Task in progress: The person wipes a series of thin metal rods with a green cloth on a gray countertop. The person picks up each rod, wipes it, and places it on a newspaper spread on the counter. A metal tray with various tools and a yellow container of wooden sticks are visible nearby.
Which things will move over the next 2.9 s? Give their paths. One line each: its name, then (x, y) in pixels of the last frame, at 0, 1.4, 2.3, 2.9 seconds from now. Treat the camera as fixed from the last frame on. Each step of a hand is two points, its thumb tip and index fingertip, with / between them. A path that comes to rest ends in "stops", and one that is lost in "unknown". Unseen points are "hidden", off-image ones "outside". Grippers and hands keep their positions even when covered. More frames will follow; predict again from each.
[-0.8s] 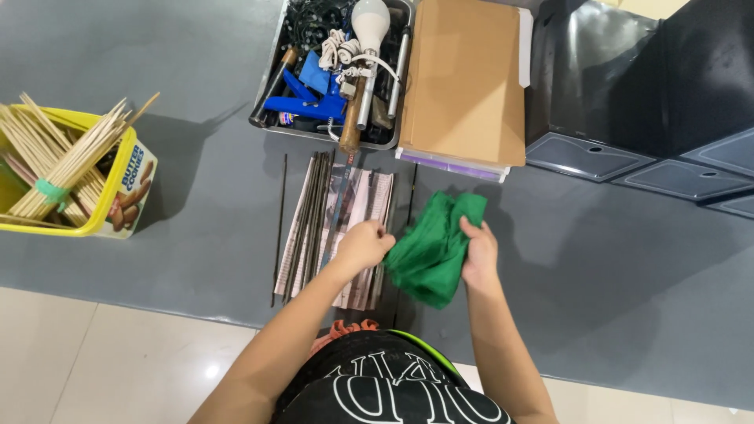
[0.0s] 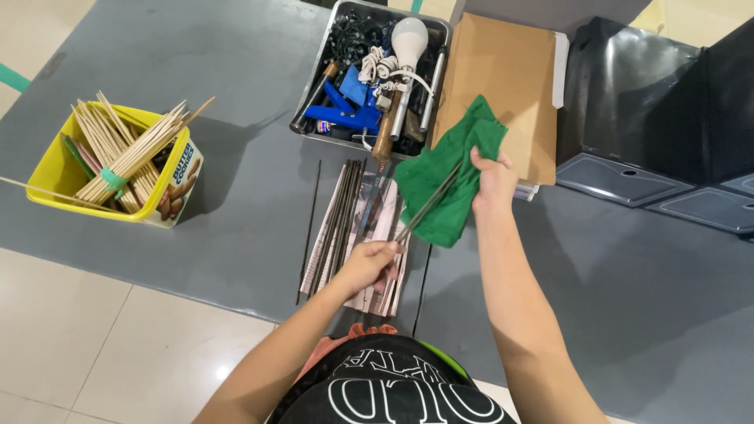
green cloth: (449, 177) (411, 268) (441, 262) (441, 262)
small bunch of thin metal rods: (426, 205) (337, 228) hidden hidden
thin dark metal rod: (309, 232) (309, 232) (300, 211) (300, 200)
left hand: (395, 244)/(405, 254) (347, 204)/(335, 207) (319, 221)/(314, 220) (332, 216)/(320, 206)
right hand: (470, 150)/(476, 141) (420, 241)/(421, 233) (359, 231)/(376, 211) (354, 242)/(372, 228)

